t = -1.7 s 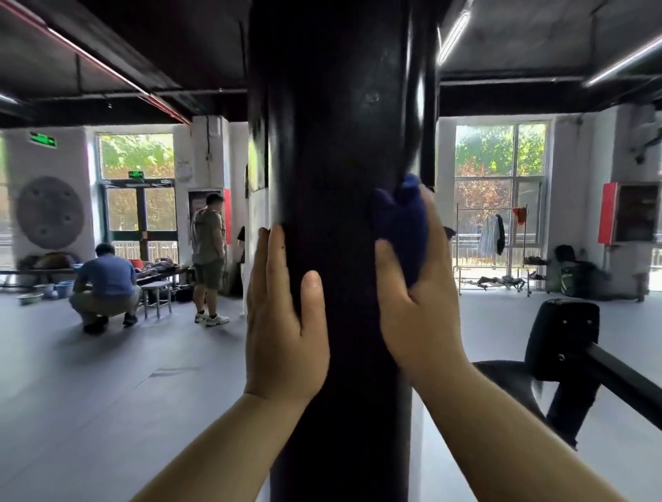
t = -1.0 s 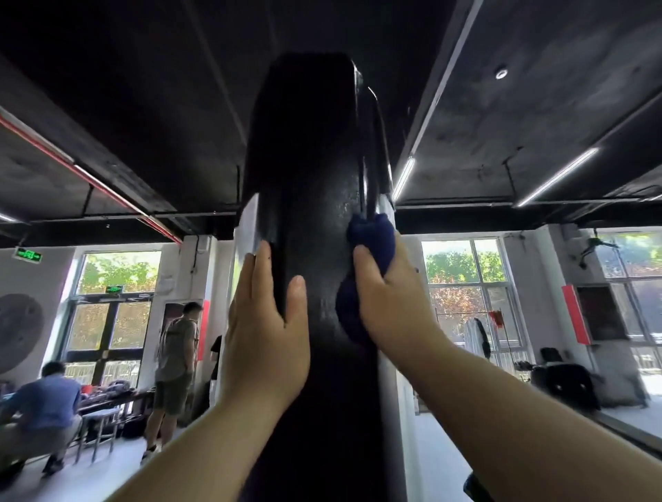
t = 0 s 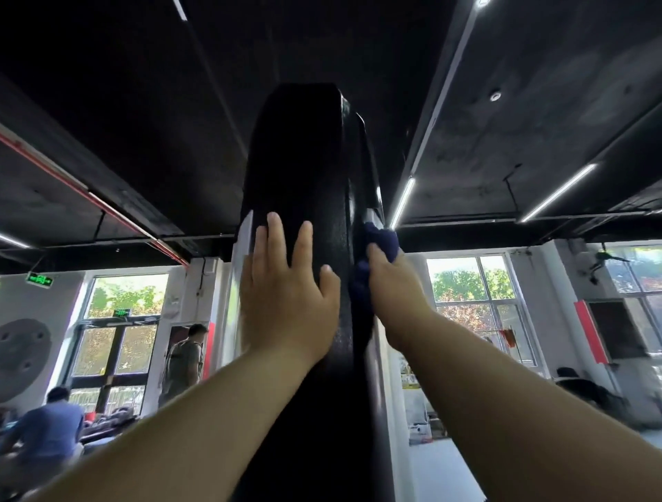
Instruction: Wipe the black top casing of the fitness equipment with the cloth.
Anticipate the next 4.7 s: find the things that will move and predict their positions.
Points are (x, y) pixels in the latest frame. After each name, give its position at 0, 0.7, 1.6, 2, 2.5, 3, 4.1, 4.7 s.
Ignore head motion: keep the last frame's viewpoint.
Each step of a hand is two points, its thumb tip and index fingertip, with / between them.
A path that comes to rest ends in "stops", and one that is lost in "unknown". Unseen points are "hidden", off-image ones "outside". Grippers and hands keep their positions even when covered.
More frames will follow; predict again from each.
dark blue cloth: (372, 259) (379, 253) (373, 257) (383, 236) (390, 298) (394, 409) outside (309, 408)
left hand: (320, 259)/(301, 218) (351, 293)/(354, 258) (348, 288)/(339, 242) (344, 285)/(340, 242) (345, 285)/(339, 243) (326, 408)/(337, 341) (298, 421)/(290, 348) outside/(218, 472)
right hand: (367, 249)/(360, 252) (380, 245)/(371, 232) (366, 249)/(369, 221) (366, 234)/(381, 208) (369, 295)/(387, 258) (385, 396)/(400, 354) outside/(414, 464) (321, 483)/(265, 434)

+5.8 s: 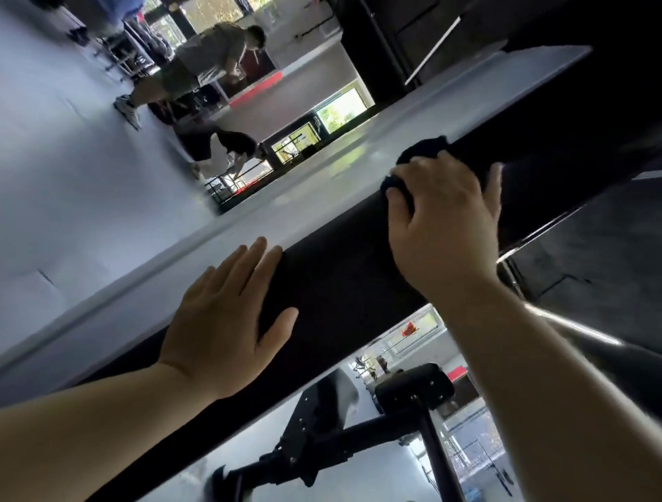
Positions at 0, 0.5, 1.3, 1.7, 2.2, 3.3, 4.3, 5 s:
dark blue cloth: (419, 164) (363, 202) (342, 217) (349, 223) (397, 239) (328, 394) (285, 409) (287, 408)
left hand: (294, 302)/(273, 257) (252, 329)/(226, 281) (214, 361)/(192, 302) (211, 361)/(191, 302) (237, 320)/(255, 266) (353, 314)/(400, 310) (335, 344)/(377, 337) (281, 399)/(304, 382)
right hand: (394, 185)/(394, 173) (331, 223)/(345, 204) (321, 230)/(330, 218) (327, 246)/(336, 223) (354, 262)/(378, 228) (335, 386)/(355, 362) (313, 400)/(307, 381) (297, 402)/(308, 398)

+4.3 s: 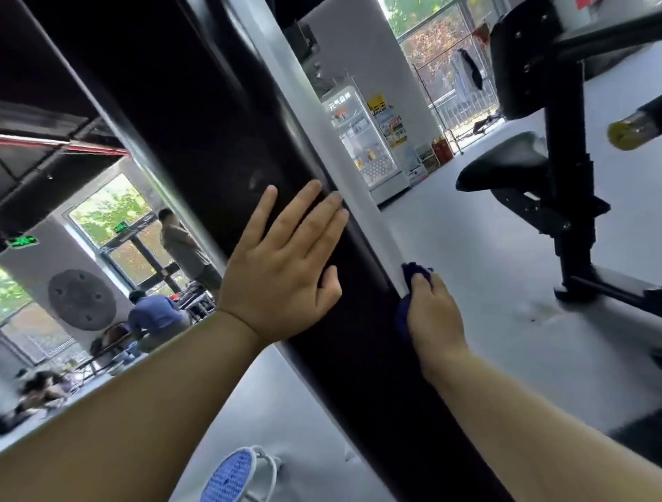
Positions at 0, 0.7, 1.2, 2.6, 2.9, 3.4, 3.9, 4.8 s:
dark blue cloth: (412, 293) (414, 289) (437, 318) (503, 441) (505, 464) (521, 462) (525, 471) outside
left hand: (326, 256)/(332, 201) (384, 307)/(385, 273) (423, 346)/(417, 321) (495, 438)/(479, 388) (497, 447)/(479, 412) (512, 450)/(485, 432) (512, 455)/(486, 433) (525, 489)/(500, 447)
right hand: (411, 262)/(392, 264) (414, 276)/(407, 268) (435, 323)/(424, 301) (500, 456)/(495, 411) (511, 475)/(489, 423) (517, 479)/(514, 456) outside/(527, 482) outside

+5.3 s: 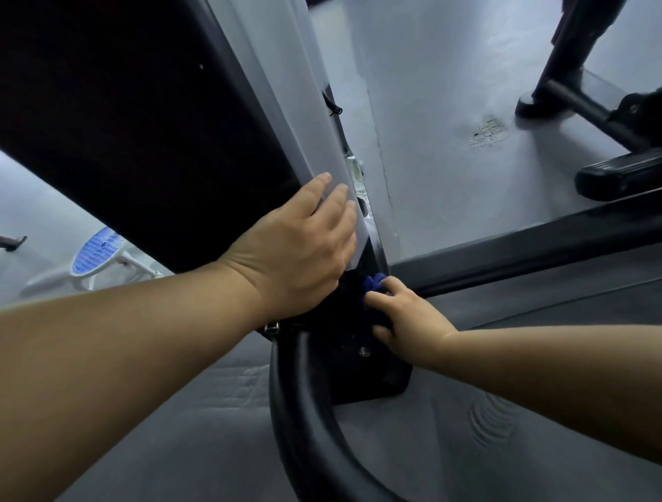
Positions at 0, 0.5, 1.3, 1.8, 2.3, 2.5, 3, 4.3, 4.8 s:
dark blue cloth: (375, 293) (367, 292) hidden hidden hidden hidden hidden hidden outside
left hand: (345, 258)/(339, 218) (348, 258)/(336, 241) unknown
right hand: (376, 328)/(364, 307) (370, 312)/(368, 302) unknown

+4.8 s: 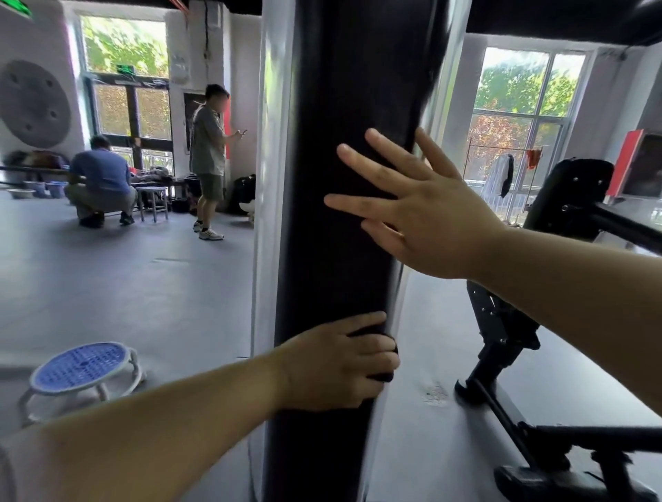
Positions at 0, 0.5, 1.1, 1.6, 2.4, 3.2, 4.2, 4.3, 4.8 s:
dark blue cloth: (385, 362) (347, 277) (327, 364) (350, 367) (309, 415) (275, 413) (279, 110) (275, 130) (274, 130)
left hand: (369, 374)/(369, 372) (345, 289)/(360, 259) (351, 364)/(310, 344) (367, 380)/(340, 357) (334, 414)/(294, 398) (287, 417)/(259, 393) (271, 105)/(263, 81) (274, 134)/(268, 110) (282, 126)/(273, 101)
right hand: (366, 214)/(333, 187) (366, 211)/(332, 187) (313, 209)/(293, 191) (310, 261)/(286, 237) (296, 337)/(278, 311) (307, 355)/(283, 341) (305, 43)/(290, 40) (303, 39)/(289, 32) (307, 41)/(296, 40)

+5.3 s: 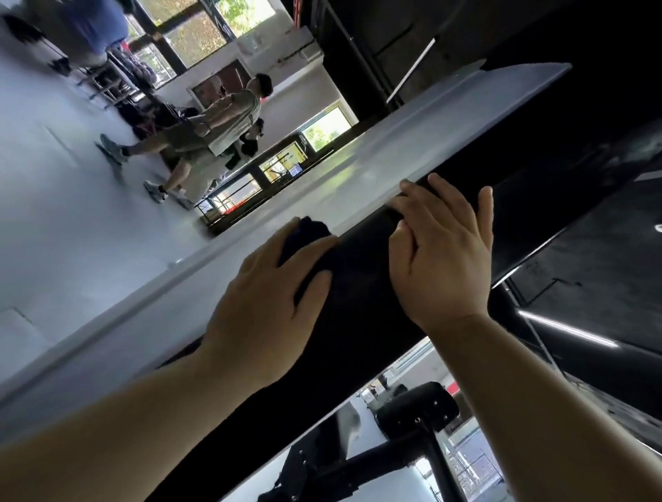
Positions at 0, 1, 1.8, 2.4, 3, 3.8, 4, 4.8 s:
dark blue cloth: (307, 246) (168, 339) (86, 422) outside outside outside outside outside
left hand: (325, 276)/(334, 234) (166, 353)/(178, 308) (83, 438)/(88, 380) outside outside outside outside outside
right hand: (410, 217)/(393, 200) (247, 270)/(249, 258) (151, 355)/(161, 332) (12, 467)/(45, 434) outside outside outside outside

